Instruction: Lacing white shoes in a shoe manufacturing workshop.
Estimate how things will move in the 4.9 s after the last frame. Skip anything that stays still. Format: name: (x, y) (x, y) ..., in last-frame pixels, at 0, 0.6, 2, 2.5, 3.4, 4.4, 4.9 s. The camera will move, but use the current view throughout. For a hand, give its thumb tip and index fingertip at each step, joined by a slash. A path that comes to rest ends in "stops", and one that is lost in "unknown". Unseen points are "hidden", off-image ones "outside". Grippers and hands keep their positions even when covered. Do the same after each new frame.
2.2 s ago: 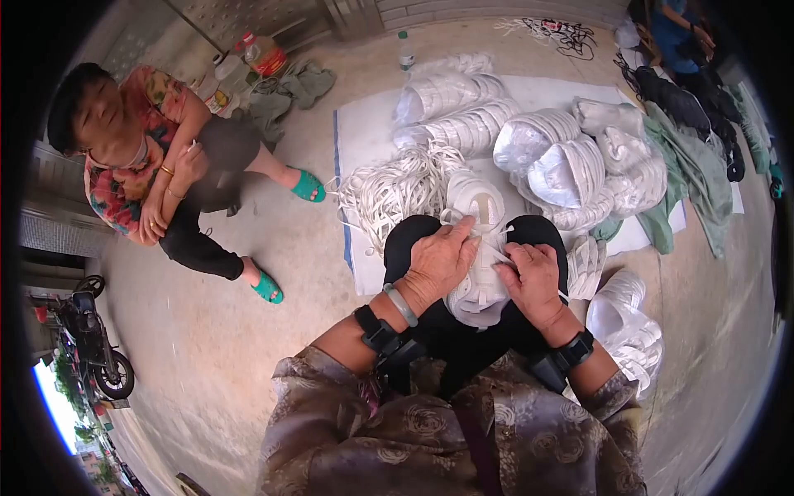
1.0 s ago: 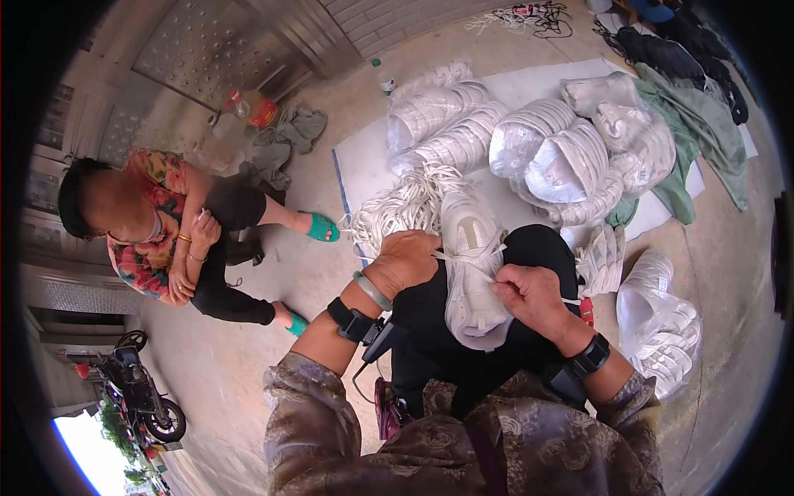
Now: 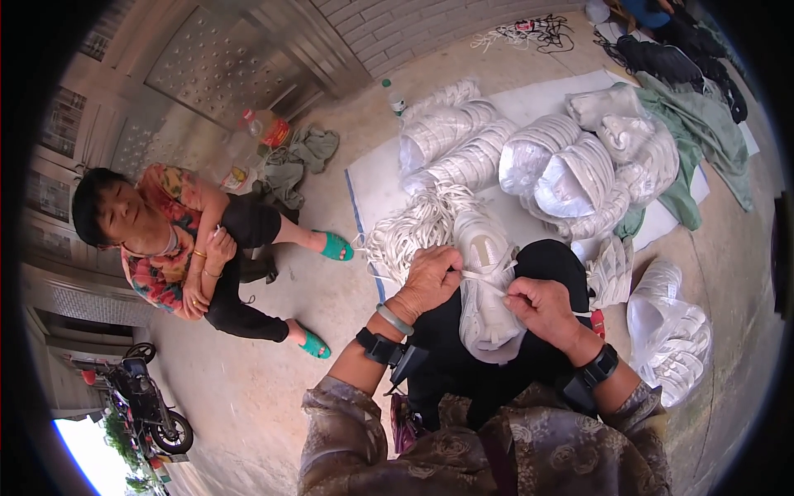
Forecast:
flat white shoelace: (484, 279) (487, 281) (510, 279) (510, 277) (515, 272) (485, 291) (465, 280)
left hand: (451, 269)/(457, 265) (462, 262)/(469, 251) (508, 286)/(466, 230) (508, 280)/(470, 227) (499, 281)/(496, 258) (426, 345)/(420, 351) (245, 352)/(252, 358)
right hand: (510, 301)/(515, 299) (510, 302)/(515, 301) (521, 300)/(521, 267) (520, 283)/(524, 269) (520, 275)/(509, 272) (526, 279)/(529, 248) (529, 260)/(531, 250)

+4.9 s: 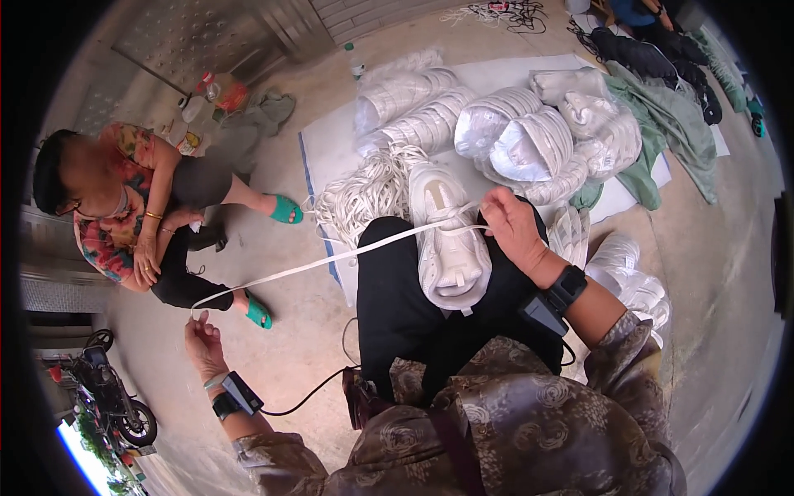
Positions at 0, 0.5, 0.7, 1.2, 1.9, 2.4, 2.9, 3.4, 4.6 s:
flat white shoelace: (416, 231) (404, 228) (425, 218) (408, 204) (423, 225) (419, 229) (429, 226) (435, 224) (416, 241)
left hand: (192, 318)/(198, 324) (127, 263)/(137, 275) (111, 265)/(123, 280) (88, 279)/(92, 274) (106, 315)/(113, 315) (132, 320)/(139, 322) (141, 312)/(147, 317) (144, 304)/(149, 309) (131, 392)/(140, 396)
right hand: (483, 210)/(484, 201) (474, 210)/(466, 204) (474, 214)/(465, 207) (475, 208)/(471, 203) (478, 200)/(490, 208) (487, 202)/(497, 205) (492, 185)/(493, 184) (489, 193)/(486, 190) (483, 236)/(482, 223)

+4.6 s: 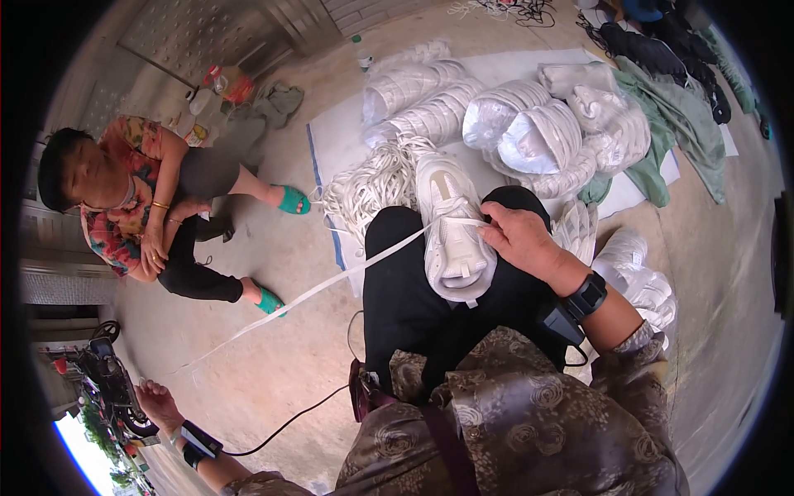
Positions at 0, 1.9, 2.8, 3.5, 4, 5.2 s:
flat white shoelace: (422, 232) (460, 204) (466, 224) (544, 321) (460, 253) (473, 270)
left hand: (135, 382)/(144, 385) (455, 214)/(463, 217) (476, 210)/(474, 170) (492, 349)/(479, 344) (512, 336)/(497, 335) (531, 356)/(508, 350)
right hand: (488, 226)/(487, 214) (470, 208)/(460, 199) (478, 225)/(476, 218) (712, 151)/(710, 157) (456, 188)/(463, 179) (450, 184)/(459, 171)

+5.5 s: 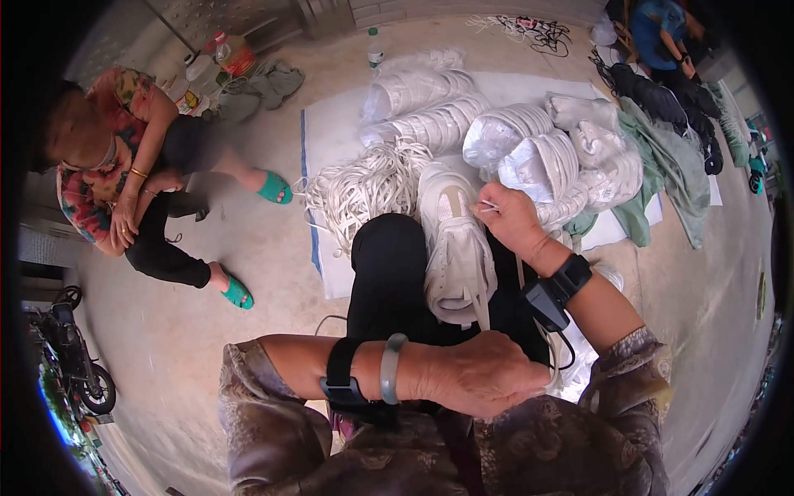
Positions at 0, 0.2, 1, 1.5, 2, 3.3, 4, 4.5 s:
flat white shoelace: (478, 298) (482, 300) (495, 286) (505, 279) (470, 242) (455, 240) (459, 238) (443, 250)
left hand: (535, 396)/(520, 387) (527, 389)/(520, 381) (559, 371)/(551, 364) (561, 375)/(560, 370) (379, 307)/(379, 307) (291, 301)/(293, 301) (157, 341)/(162, 344) (119, 345)/(124, 353)
right hand: (474, 212)/(484, 201) (487, 267)/(496, 253) (484, 273)/(486, 252) (466, 276)/(464, 249) (583, 283)/(584, 278) (626, 267)/(626, 263) (721, 299)/(722, 298) unknown

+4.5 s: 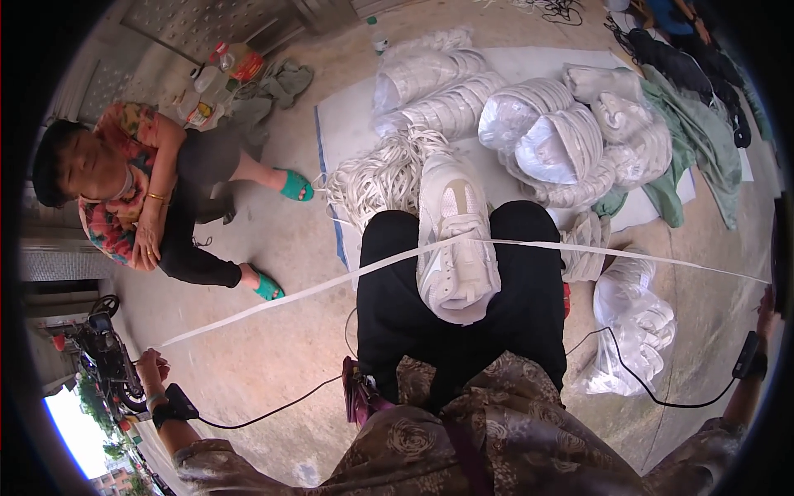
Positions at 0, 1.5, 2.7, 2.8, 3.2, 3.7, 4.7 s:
flat white shoelace: (462, 238) (495, 246) (472, 228) (470, 226) (473, 228) (453, 225) (456, 222)
left hand: (145, 353)/(150, 360) (491, 283)/(486, 290) (468, 259)/(467, 253) (468, 257)/(467, 250) (411, 228)/(420, 234) (433, 223)/(429, 221) (447, 230)/(437, 209)

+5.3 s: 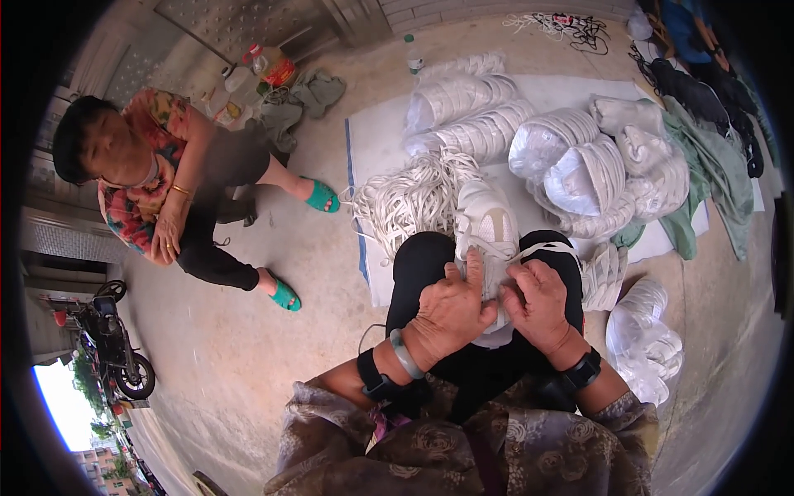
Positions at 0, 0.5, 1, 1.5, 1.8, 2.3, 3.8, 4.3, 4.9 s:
flat white shoelace: (500, 255) (495, 250) (492, 253) (482, 251) (487, 248) (505, 262) (487, 260) (492, 264) (518, 271)
left hand: (488, 306)/(467, 252) (474, 282)/(461, 245) (471, 279)/(452, 245) (468, 275)/(464, 252) (465, 279)/(471, 256) (466, 281)/(469, 254) (442, 259)/(449, 251) (460, 266)/(463, 257) (497, 268)/(498, 260)
right hand: (508, 290)/(511, 274) (519, 288)/(521, 275) (508, 287)/(511, 281) (482, 273)/(485, 263) (479, 270)/(481, 261) (619, 324)/(624, 327) (543, 302)/(536, 286) (605, 324)/(605, 312) (518, 310)/(536, 263)

